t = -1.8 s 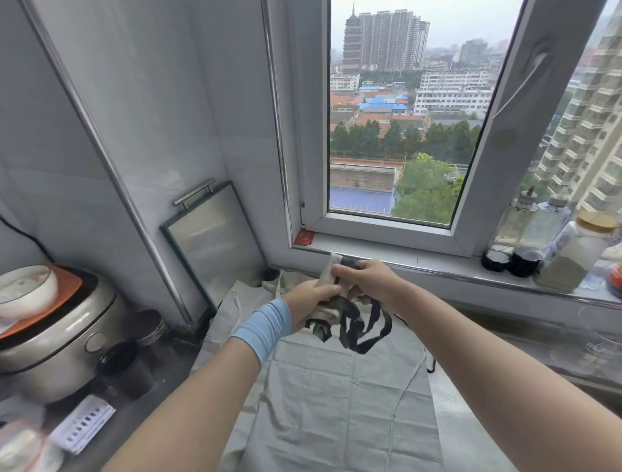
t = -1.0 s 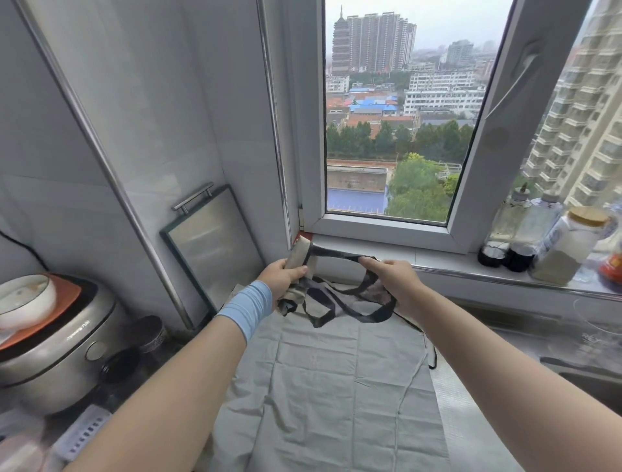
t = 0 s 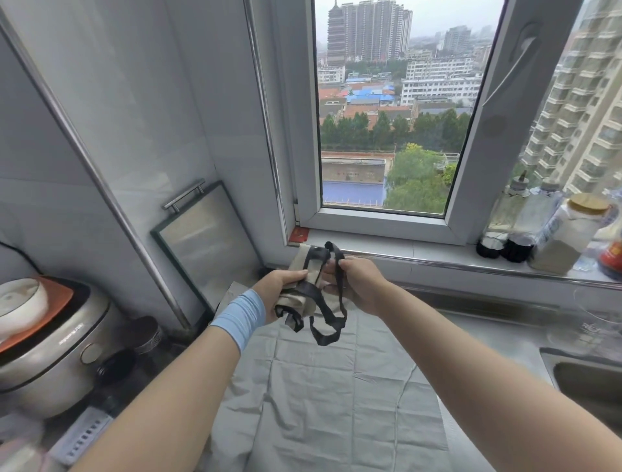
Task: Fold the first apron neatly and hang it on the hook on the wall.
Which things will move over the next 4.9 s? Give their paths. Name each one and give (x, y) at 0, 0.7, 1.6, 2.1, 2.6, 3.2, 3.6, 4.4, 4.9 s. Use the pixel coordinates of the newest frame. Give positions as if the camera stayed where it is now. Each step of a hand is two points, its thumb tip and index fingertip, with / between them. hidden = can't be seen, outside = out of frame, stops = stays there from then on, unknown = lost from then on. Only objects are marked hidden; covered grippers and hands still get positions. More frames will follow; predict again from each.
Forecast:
rolled beige apron with black straps: (306, 287) (312, 281) (315, 328) (308, 357) (311, 373) (310, 373) (310, 372) (323, 369) (323, 362)
left hand: (307, 277)/(313, 281) (306, 269)/(325, 272) (308, 320)/(318, 322) (309, 349)/(309, 358) (304, 357)/(293, 347) (297, 361)/(303, 344) (300, 351)/(297, 348) (314, 355)/(319, 345) (315, 370)/(309, 344)
right hand: (341, 267)/(327, 265) (350, 255)/(342, 266) (345, 316)/(341, 300) (359, 331)/(358, 334) (310, 351)/(304, 357) (305, 357)/(302, 363) (312, 350)/(312, 350) (338, 345)/(324, 344) (341, 341)/(334, 350)

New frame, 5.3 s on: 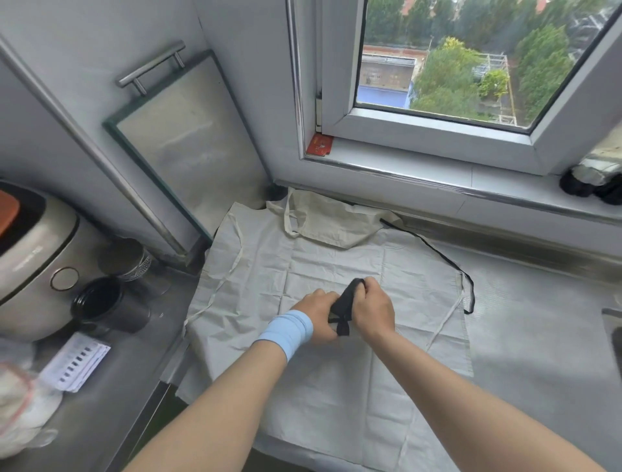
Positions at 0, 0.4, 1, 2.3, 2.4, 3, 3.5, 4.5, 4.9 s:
rolled beige apron with black straps: (343, 309) (339, 234) outside outside outside outside outside outside outside
left hand: (341, 334)/(338, 311) (332, 223)/(324, 242) outside outside outside outside outside outside outside
right hand: (363, 284)/(359, 295) (349, 195)/(344, 218) outside outside outside outside outside outside outside

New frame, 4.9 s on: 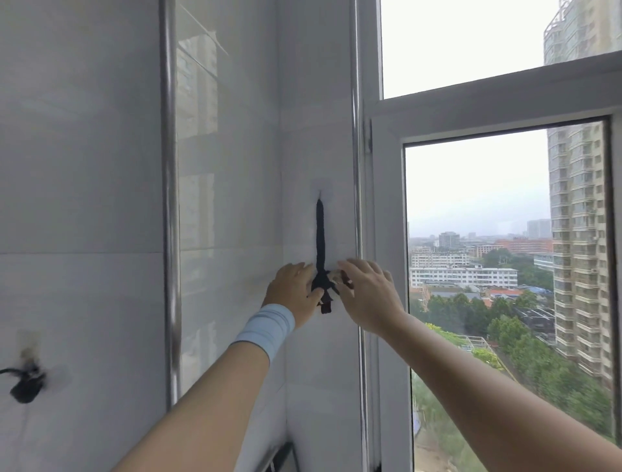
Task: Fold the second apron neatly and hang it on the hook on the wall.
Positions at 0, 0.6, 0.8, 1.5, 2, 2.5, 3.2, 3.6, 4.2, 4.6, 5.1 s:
left hand: (319, 287)/(313, 269) outside outside outside outside unknown
right hand: (339, 281)/(338, 262) outside outside outside outside unknown

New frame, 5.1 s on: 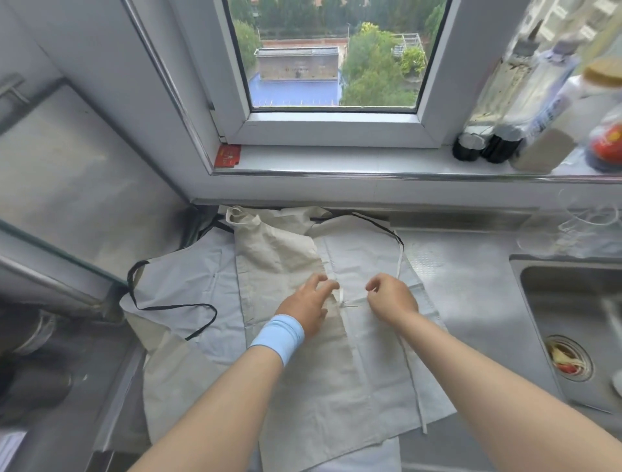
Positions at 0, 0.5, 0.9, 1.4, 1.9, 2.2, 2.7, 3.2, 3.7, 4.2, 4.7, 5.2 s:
beige apron with white straps: (335, 336) (335, 328) (335, 330) (336, 341) (316, 362) (293, 353) (311, 340) (319, 334) (315, 334) (308, 319) (303, 315) (305, 321)
left hand: (322, 309)/(333, 287) (389, 330)/(376, 309) (340, 306)/(333, 300) (352, 324)/(352, 302) (292, 329)/(284, 326) (251, 382)/(253, 377) (307, 288)/(315, 274) (335, 283)/(326, 270) (312, 303)/(322, 289) (356, 295)/(367, 289) (388, 302)/(375, 275) (332, 269)/(335, 274)
right hand: (377, 293)/(368, 288) (376, 305)/(379, 315) (416, 321)/(423, 306) (416, 328)/(422, 331) (276, 352)/(281, 356) (304, 363)/(299, 344) (322, 301)/(334, 290) (404, 259)/(398, 267) (399, 283)/(393, 275) (382, 315)/(385, 317) (424, 286)/(422, 278) (380, 271)/(377, 274)

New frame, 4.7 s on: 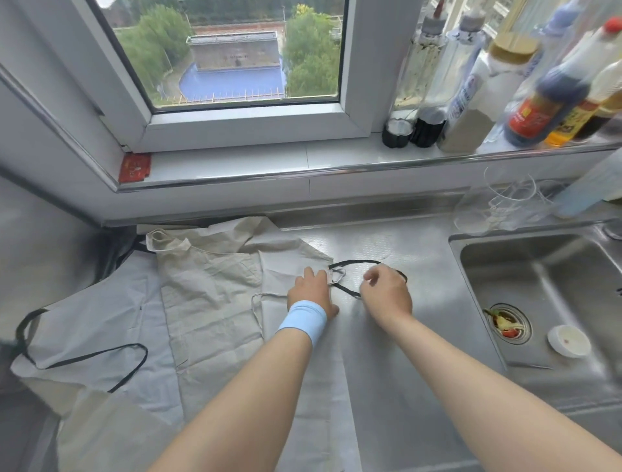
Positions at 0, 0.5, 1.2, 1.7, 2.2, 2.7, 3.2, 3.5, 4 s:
beige apron with white straps: (248, 336) (249, 344) (236, 338) (238, 315) (237, 314) (240, 359) (240, 359) (238, 357) (226, 350)
gray and beige apron with thin black ties: (117, 355) (120, 354) (147, 360) stops
left hand: (337, 306)/(321, 279) (271, 283)/(275, 288) (192, 262)/(189, 249) (235, 221)/(234, 225) (207, 207)/(208, 205) (227, 368)/(220, 330) outside/(243, 430) outside/(253, 437) outside/(211, 470)
right hand: (369, 284)/(366, 277) (323, 276)/(321, 279) (244, 294)/(230, 283) (262, 241)/(239, 220) (254, 248)/(252, 245) (254, 360)/(248, 323) outside/(278, 437) outside/(297, 459) (292, 436)/(281, 429)

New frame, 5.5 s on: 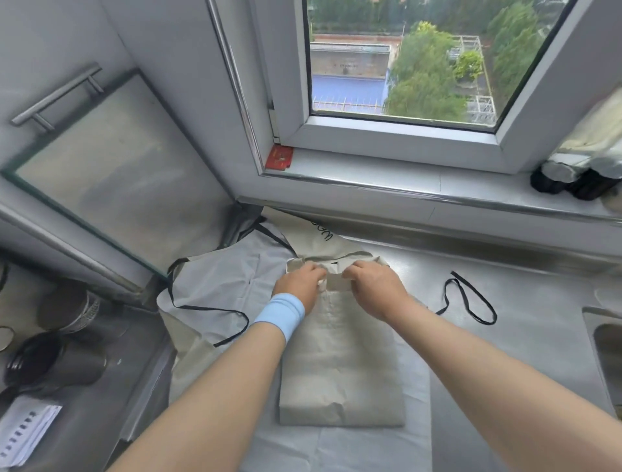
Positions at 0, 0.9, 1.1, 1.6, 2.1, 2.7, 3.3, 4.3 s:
beige apron with white straps: (340, 341) (339, 332) (339, 330) (341, 333) (339, 335) (340, 333) (340, 321) (350, 385)
left hand: (316, 284)/(325, 275) (275, 209)/(284, 208) (281, 215)/(284, 196) (306, 215)/(313, 221) (321, 265)/(329, 267) (330, 245)/(329, 247) (294, 288)/(303, 276) (290, 326)/(298, 314)
right hand: (356, 281)/(345, 276) (325, 239)/(322, 241) (319, 223)/(318, 213) (332, 243)/(350, 223) (352, 289)/(346, 273) (357, 235)/(360, 235) (375, 289)/(378, 285) (383, 325)/(373, 310)

